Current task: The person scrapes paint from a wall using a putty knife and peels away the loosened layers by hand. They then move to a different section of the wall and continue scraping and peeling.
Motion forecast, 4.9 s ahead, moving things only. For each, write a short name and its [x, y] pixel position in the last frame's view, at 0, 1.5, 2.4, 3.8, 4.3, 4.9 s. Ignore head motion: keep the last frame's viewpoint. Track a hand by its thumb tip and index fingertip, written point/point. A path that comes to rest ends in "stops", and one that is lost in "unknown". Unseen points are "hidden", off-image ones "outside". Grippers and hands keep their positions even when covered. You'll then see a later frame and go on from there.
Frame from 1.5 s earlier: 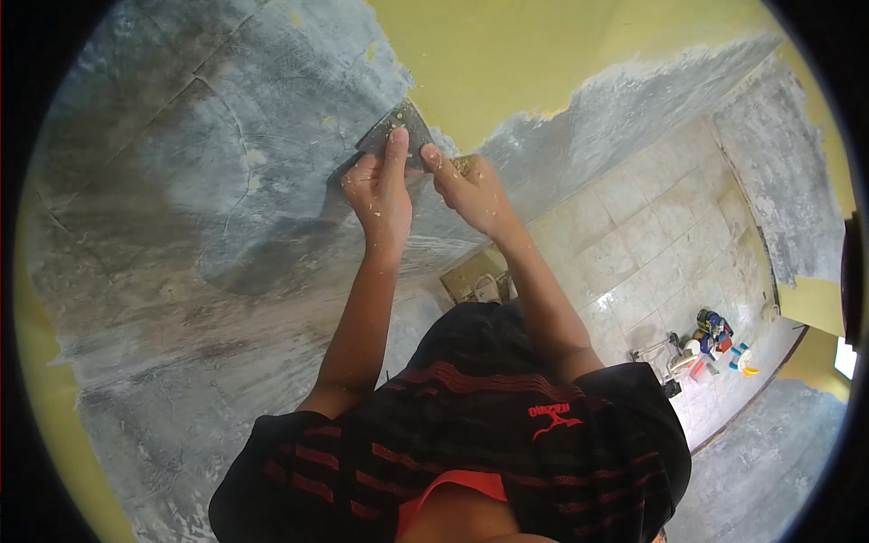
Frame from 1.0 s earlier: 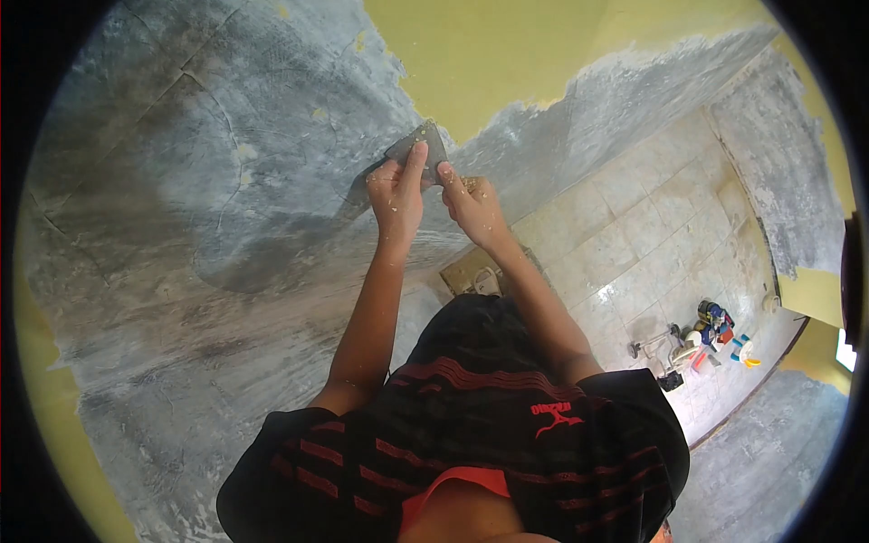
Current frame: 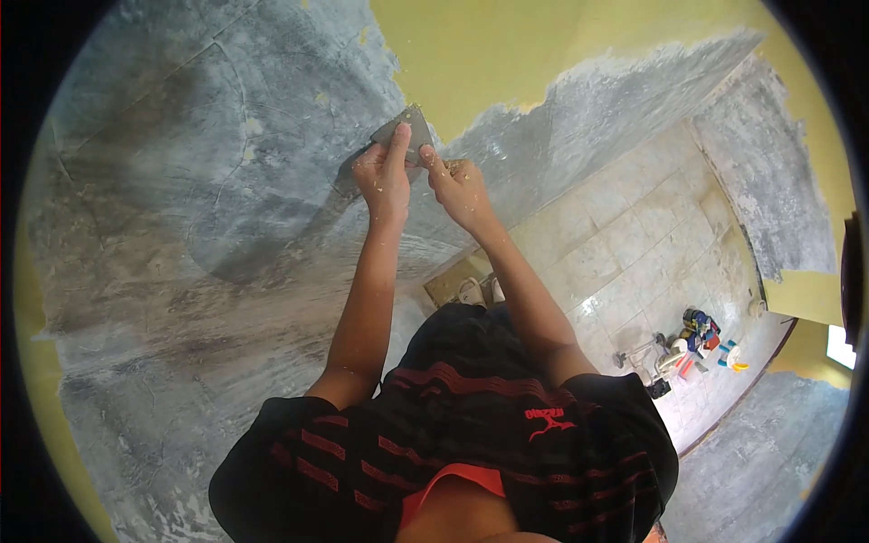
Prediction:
metal putty knife: [417, 144] [413, 143] [409, 137] [400, 122] stops
left hand: [401, 125]/[412, 145] [398, 130]/[407, 157] [395, 121]/[408, 131] [382, 108]/[395, 127] [379, 102]/[392, 125] [386, 101]/[397, 124]
right hand: [424, 149]/[441, 193] [418, 146]/[439, 194] [421, 140]/[438, 191] [411, 127]/[435, 183] stops

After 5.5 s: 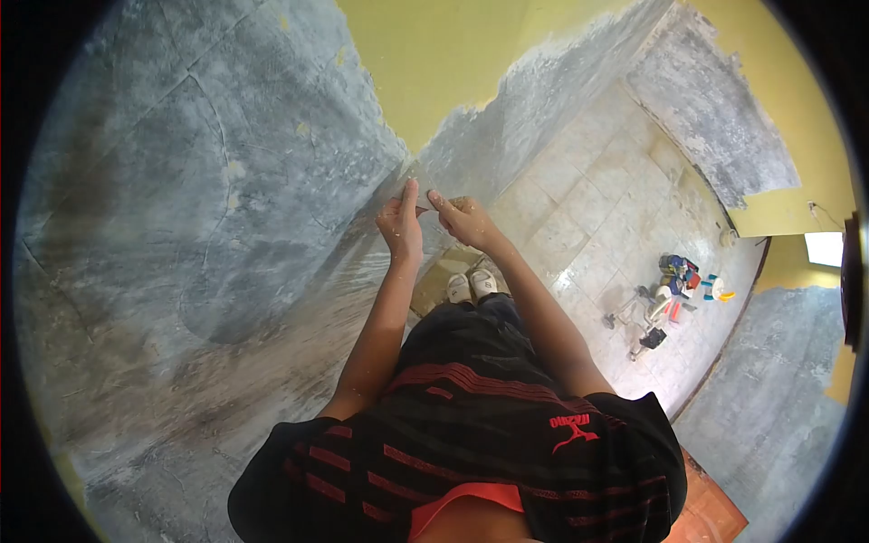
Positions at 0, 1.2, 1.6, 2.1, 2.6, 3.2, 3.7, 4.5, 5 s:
metal putty knife: [422, 194] [405, 175] [420, 180] [404, 165] [413, 173] [413, 176] [408, 174] [405, 170] [407, 178]
left hand: [408, 180]/[420, 198] [391, 166]/[401, 172] [412, 175]/[419, 186] [392, 158]/[404, 174] [403, 167]/[412, 189] [403, 169]/[408, 193] [398, 166]/[402, 171] [391, 153]/[399, 172] [395, 168]/[399, 177]
right hand: [432, 193]/[452, 228] [412, 177]/[431, 200] [424, 185]/[449, 208] [412, 168]/[436, 193] [419, 177]/[451, 206] [418, 182]/[448, 211] [415, 177]/[442, 206] stops

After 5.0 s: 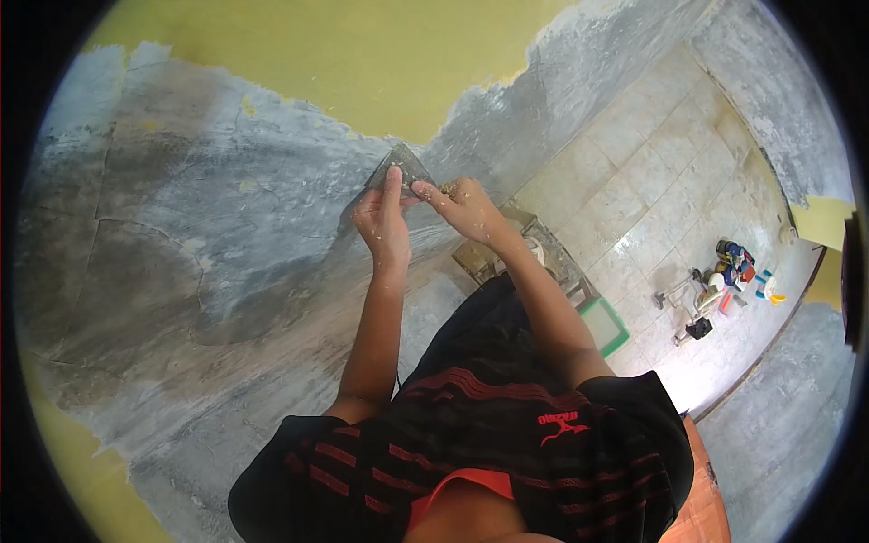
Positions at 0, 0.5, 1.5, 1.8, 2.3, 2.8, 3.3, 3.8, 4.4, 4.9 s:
metal putty knife: [410, 181] [397, 177] [385, 175] [386, 175] [389, 175] [384, 175] [381, 172] [390, 179] [386, 177] [377, 169]
left hand: [393, 172]/[401, 180] [382, 165]/[395, 178] [367, 163]/[386, 181] [366, 165]/[385, 184] [367, 164]/[383, 180] [365, 163]/[380, 181] [356, 162]/[373, 175] [365, 164]/[380, 172] [365, 163]/[380, 181] [353, 162]/[372, 178]
right hand: [415, 188]/[453, 212] [405, 185]/[443, 217] [395, 180]/[441, 215] [399, 181]/[446, 217] [394, 176]/[435, 212] [392, 178]/[438, 219] [388, 178]/[439, 213] [392, 180]/[435, 217] [386, 177]/[434, 215] [383, 180]/[430, 218]

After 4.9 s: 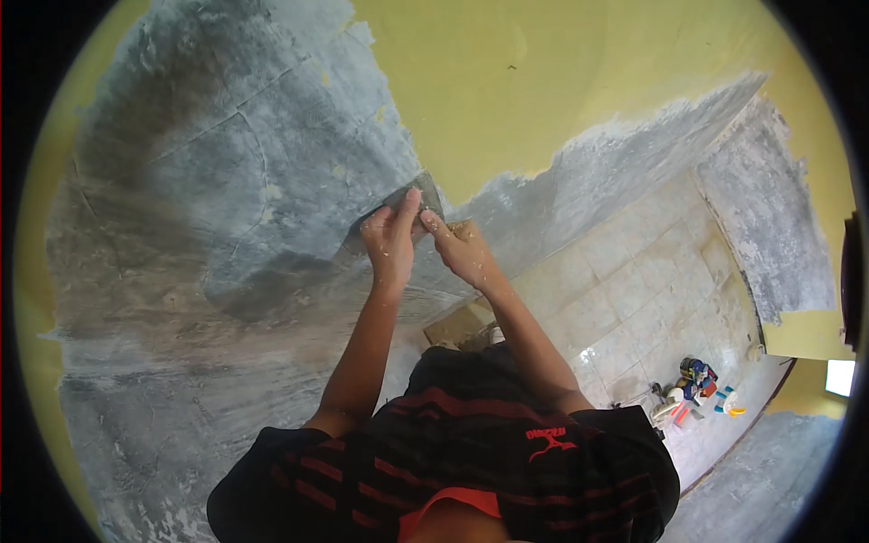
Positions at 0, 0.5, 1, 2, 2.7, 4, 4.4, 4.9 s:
metal putty knife: [425, 208] [417, 198] [421, 208] [430, 212] [422, 196] [423, 196] [413, 168] [408, 183]
left hand: [411, 195]/[418, 213] [403, 188]/[411, 196] [408, 191]/[415, 220] [412, 193]/[418, 223] [400, 179]/[410, 207] [406, 180]/[413, 196] [394, 154]/[402, 155] [401, 261]/[400, 217]
right hand: [427, 217]/[451, 260] [421, 205]/[445, 249] [429, 209]/[448, 248] [443, 221]/[446, 252] [436, 204]/[449, 246] [434, 201]/[448, 247] [426, 173]/[440, 221] [433, 195]/[451, 237]

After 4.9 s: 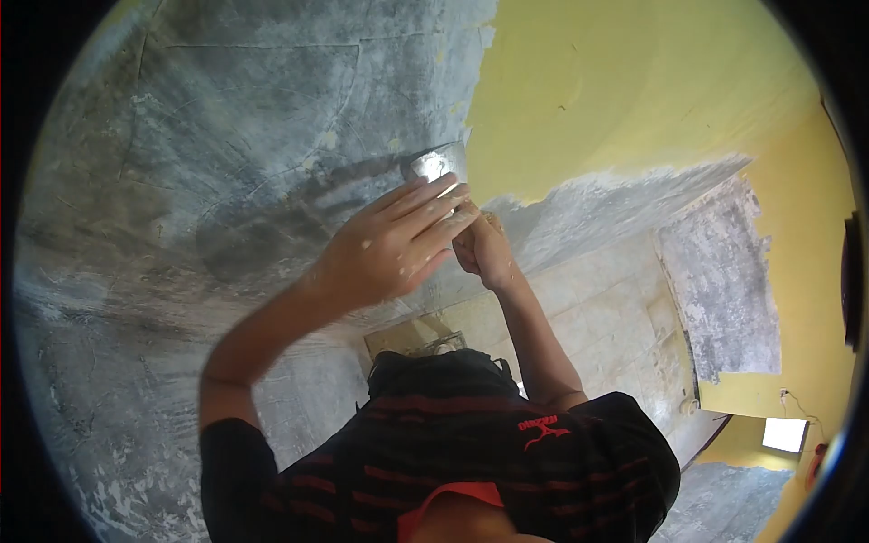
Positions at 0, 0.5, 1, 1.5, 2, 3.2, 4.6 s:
metal putty knife: [447, 176] [459, 172] [460, 169] [462, 165] [470, 147] [463, 165] [492, 89]
left hand: [442, 242]/[461, 199] [431, 190]/[458, 172] [437, 179]/[458, 167] [441, 173]/[462, 160] [448, 158]/[465, 149] [445, 162]/[467, 156] [467, 87]/[490, 81]
right hand: [467, 194]/[472, 235] [469, 184]/[470, 227] [467, 180]/[468, 222] [467, 181]/[468, 223] [476, 159]/[482, 212] [470, 171]/[472, 222] [497, 104]/[502, 170]

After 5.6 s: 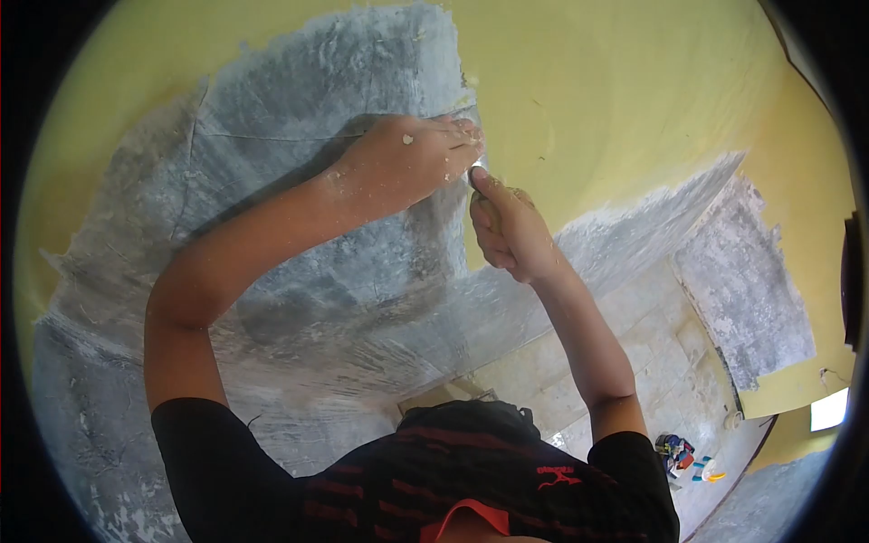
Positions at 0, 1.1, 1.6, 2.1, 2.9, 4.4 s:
metal putty knife: [472, 157] [471, 105] [464, 114] [467, 70] [470, 87] [462, 81]
left hand: [449, 147]/[471, 138] [443, 105]/[475, 91] [431, 110]/[468, 96] [432, 67]/[471, 54] [424, 80]/[469, 68] [416, 85]/[465, 67]
right hand: [480, 164]/[493, 217] [484, 115]/[501, 171] [473, 122]/[487, 179] [479, 77]/[493, 139] [482, 95]/[505, 156] [470, 94]/[487, 158]

